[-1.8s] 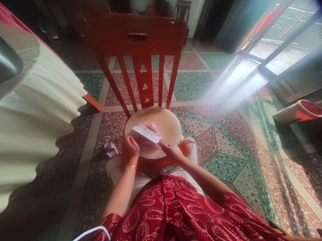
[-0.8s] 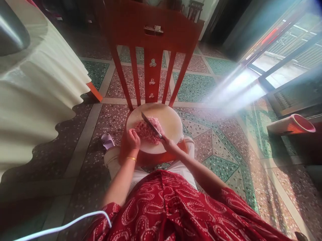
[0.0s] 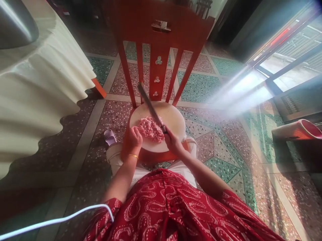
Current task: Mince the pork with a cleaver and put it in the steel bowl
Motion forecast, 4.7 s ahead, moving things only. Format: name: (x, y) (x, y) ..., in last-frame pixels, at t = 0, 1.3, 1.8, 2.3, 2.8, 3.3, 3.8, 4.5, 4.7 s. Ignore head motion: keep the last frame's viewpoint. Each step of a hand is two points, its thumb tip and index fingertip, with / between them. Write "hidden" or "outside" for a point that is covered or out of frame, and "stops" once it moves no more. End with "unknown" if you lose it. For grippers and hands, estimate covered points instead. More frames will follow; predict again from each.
steel cleaver: (152, 109) (161, 122) (140, 134) (160, 120) (175, 95) (158, 112) (155, 109) (156, 125) (156, 104)
pile of minced pork: (151, 130) (152, 124) (153, 124) (154, 122) (157, 125) stops
left hand: (136, 129)/(137, 127) (136, 135)/(138, 134) unknown
right hand: (164, 136)/(162, 127) (172, 131)/(172, 137) (147, 147)/(150, 147) (164, 129)/(164, 134) (185, 125)/(181, 123) (171, 132)/(168, 122) (167, 131)/(164, 122) (165, 136)/(162, 128) (169, 131)/(166, 121)

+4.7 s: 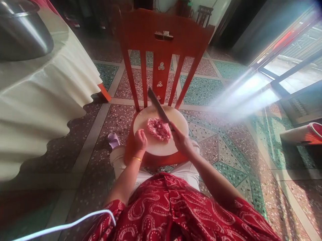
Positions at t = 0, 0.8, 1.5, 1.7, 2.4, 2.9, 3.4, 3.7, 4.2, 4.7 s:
steel cleaver: (159, 108) (162, 114) (157, 115) (158, 121) (166, 123) (169, 123) (181, 81) (162, 114) (164, 102) (166, 96)
left hand: (142, 132)/(143, 130) (142, 132)/(143, 130) (143, 132)/(144, 130) (143, 132)/(144, 130) (140, 125)/(141, 122) (140, 113)/(142, 113) (155, 123)/(158, 121) (140, 130)/(142, 127) stops
right hand: (172, 134)/(169, 125) (174, 135)/(172, 126) (168, 137)/(166, 128) (171, 137)/(168, 129) (176, 137)/(173, 130) (178, 138)/(175, 131) (187, 125)/(187, 113) (174, 132)/(171, 124) (175, 128)/(175, 119) (175, 129)/(174, 120)

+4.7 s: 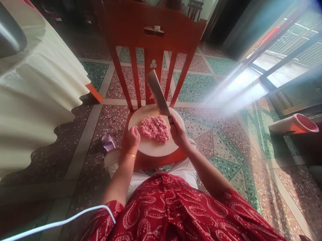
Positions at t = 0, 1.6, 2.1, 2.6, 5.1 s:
steel cleaver: (159, 96) (160, 106) (156, 100) (168, 96) (172, 101)
right hand: (170, 129)/(169, 119) (174, 127)/(172, 120) (173, 129)/(171, 120) (177, 130)/(175, 121) (180, 128)/(179, 121)

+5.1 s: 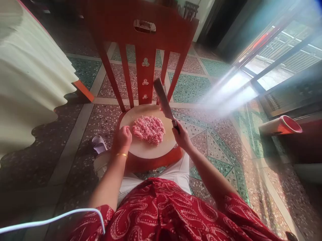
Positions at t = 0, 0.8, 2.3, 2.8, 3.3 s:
steel cleaver: (164, 101) (165, 102) (149, 128) (145, 120) (143, 109)
right hand: (172, 130)/(172, 122) (176, 127)/(174, 121) (160, 140)/(160, 143) (158, 138)/(158, 142) (157, 138)/(156, 140)

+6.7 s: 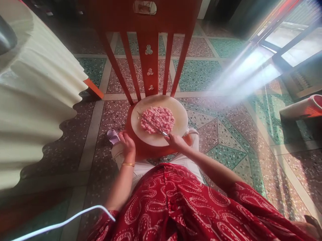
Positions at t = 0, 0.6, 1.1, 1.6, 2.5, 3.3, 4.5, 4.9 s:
steel cleaver: (155, 127) (167, 130) (161, 111) (171, 78) (159, 91) (154, 80) (164, 91) (163, 98)
left hand: (125, 134)/(127, 131) (131, 130)/(133, 129) unknown
right hand: (165, 138)/(168, 139) (183, 127)/(186, 124) (174, 118)/(177, 123) (173, 121)/(173, 111) (170, 123)/(168, 113) (170, 123)/(167, 112) (180, 122)/(177, 113) (178, 122)/(175, 114)

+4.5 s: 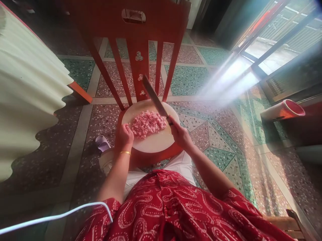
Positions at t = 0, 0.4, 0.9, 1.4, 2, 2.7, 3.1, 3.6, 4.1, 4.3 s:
steel cleaver: (155, 98) (154, 104) (157, 90) (159, 86) (161, 120) (159, 94) (152, 96) (148, 102) (148, 129) (145, 124)
right hand: (171, 129)/(168, 119) (170, 129)/(167, 120) (174, 127)/(171, 117) (172, 127)/(170, 117) (170, 131)/(167, 127) (173, 130)/(169, 122) (168, 132)/(166, 123) (163, 136)/(161, 129) (161, 143)/(158, 138) (161, 144)/(158, 139)

